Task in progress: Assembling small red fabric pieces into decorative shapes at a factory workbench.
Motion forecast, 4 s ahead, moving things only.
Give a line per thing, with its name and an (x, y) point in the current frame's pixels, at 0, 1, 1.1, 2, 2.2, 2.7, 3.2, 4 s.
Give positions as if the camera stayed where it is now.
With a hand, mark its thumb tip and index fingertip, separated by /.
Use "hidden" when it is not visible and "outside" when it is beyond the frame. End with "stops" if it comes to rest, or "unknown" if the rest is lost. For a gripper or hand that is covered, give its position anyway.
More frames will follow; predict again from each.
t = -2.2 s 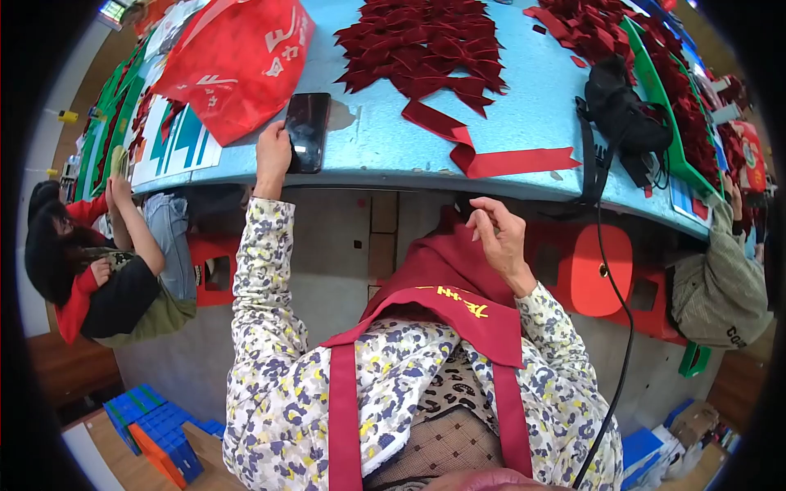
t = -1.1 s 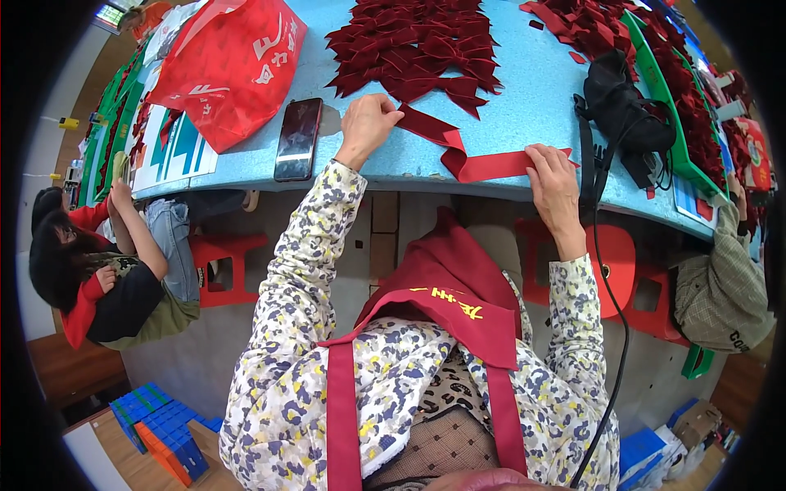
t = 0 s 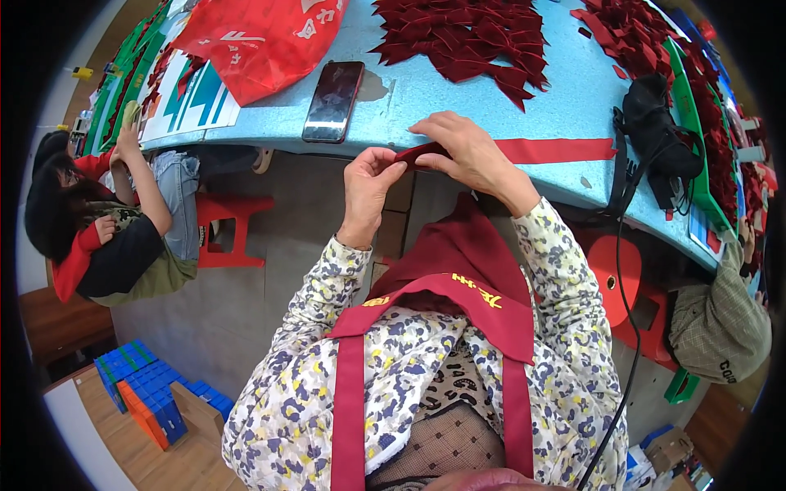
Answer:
long red ribbon strip: (501, 151) (512, 159) (517, 158) (513, 161) (510, 167) (519, 165) (509, 172) (509, 184)
left hand: (405, 164)/(398, 155) (427, 177)/(428, 165) (431, 172)/(430, 161) (461, 169)/(460, 164) (475, 174)/(475, 169) (481, 176)/(482, 170) (477, 173)/(476, 163) (483, 192)/(485, 185)
right hand: (424, 154)/(421, 136) (448, 171)/(452, 164) (453, 172)/(456, 162) (525, 160)/(515, 152) (520, 156)/(513, 149) (510, 174)/(506, 157) (499, 176)/(503, 166) (522, 177)/(511, 172)

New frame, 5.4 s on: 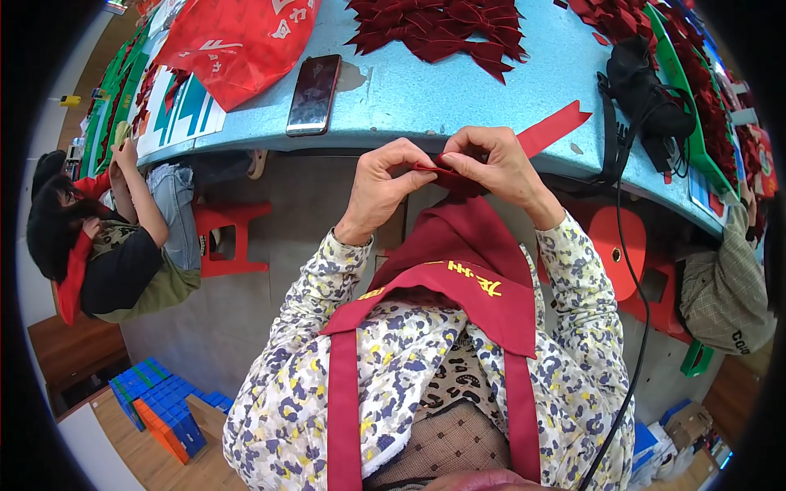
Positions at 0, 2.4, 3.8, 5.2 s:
left hand: (432, 177)/(434, 171) (421, 164)/(420, 154) (427, 163)/(425, 155) (443, 173)/(438, 154)
right hand: (448, 160)/(449, 160) (432, 155)/(429, 158) (442, 164)/(442, 160) (462, 162)/(456, 159)

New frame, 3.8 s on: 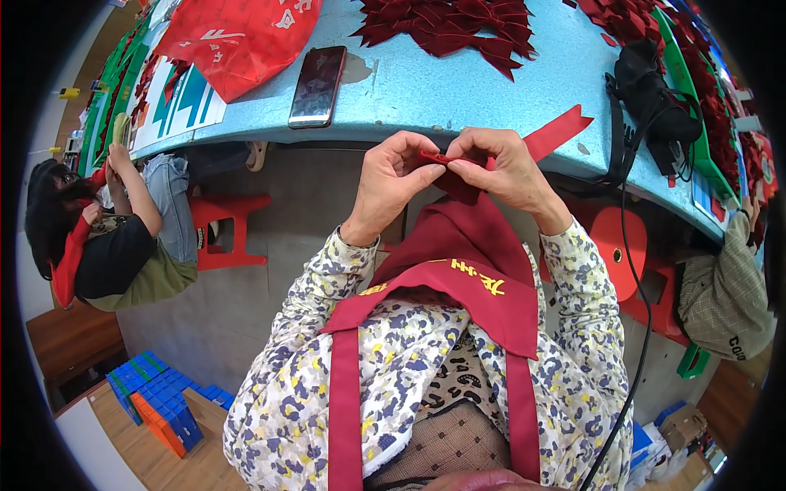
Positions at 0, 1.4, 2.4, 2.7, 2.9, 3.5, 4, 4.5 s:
long red ribbon strip: (458, 178) (471, 178) (476, 180) (472, 180) stops
left hand: (439, 165)/(438, 156) (456, 176)/(451, 155) (458, 177)/(449, 164) (452, 176)/(444, 167) stops
right hand: (455, 166)/(455, 161) (476, 165)/(469, 162) (481, 166)/(477, 163) (477, 167)/(475, 164) (473, 168)/(472, 165) (468, 169)/(465, 166) stops

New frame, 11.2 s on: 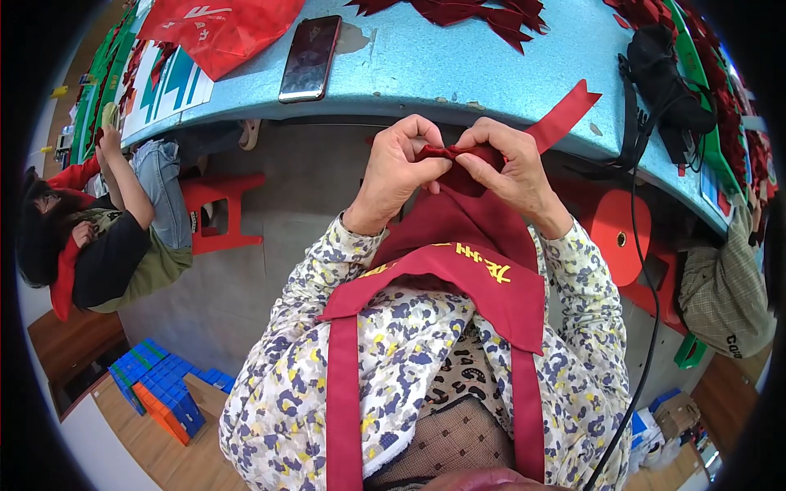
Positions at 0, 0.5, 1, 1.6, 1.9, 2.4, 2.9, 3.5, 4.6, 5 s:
long red ribbon strip: (459, 169) (461, 168) (460, 166) (455, 173) (456, 177) (458, 176) (501, 156) (518, 130) (540, 113) (538, 96)
left hand: (447, 162)/(440, 147) (452, 157)/(442, 147) (449, 153)/(439, 149) (445, 155)/(449, 152) (445, 159)/(451, 156) (449, 153)/(455, 154) (488, 132)/(489, 137) (492, 119)/(490, 127) (488, 110)/(484, 126) (474, 99)/(474, 115)
right hand: (466, 156)/(465, 148) (464, 153)/(469, 148) (463, 151)/(466, 146) (461, 162)/(463, 152) (471, 165)/(462, 158) (476, 171)/(463, 161) (519, 150)/(526, 140) (576, 123)/(573, 110) (652, 98)/(648, 86) (652, 81)/(642, 55)

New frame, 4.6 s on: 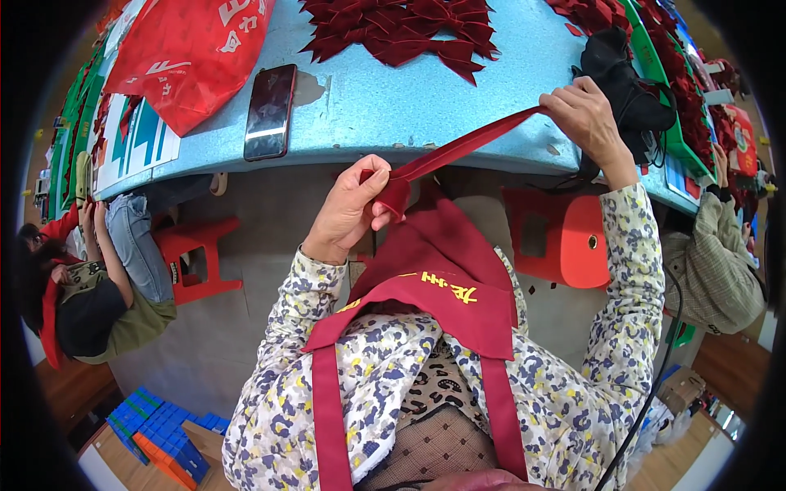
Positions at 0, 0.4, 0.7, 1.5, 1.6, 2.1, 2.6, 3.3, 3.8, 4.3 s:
long red ribbon strip: (436, 158) (436, 143) (425, 139) (409, 149) (405, 149) (396, 160) (388, 157) (397, 169) (386, 171) (407, 170)
left hand: (387, 169)/(388, 180) (384, 158)/(387, 170) (383, 159)/(387, 169) (378, 165)/(387, 170) (375, 165)/(386, 172) (366, 177)/(370, 182) (366, 172)/(368, 176) (380, 172)/(383, 178) (378, 157)/(379, 161) (397, 163)/(396, 166)
right hand: (550, 112)/(543, 102) (549, 96)/(533, 76) (455, 132)/(440, 115) (432, 138)/(419, 132) (429, 137)/(417, 133) (404, 148)/(408, 137) (397, 146)/(396, 138) (403, 153)/(399, 145) (396, 165)/(397, 156) (419, 154)/(426, 160)

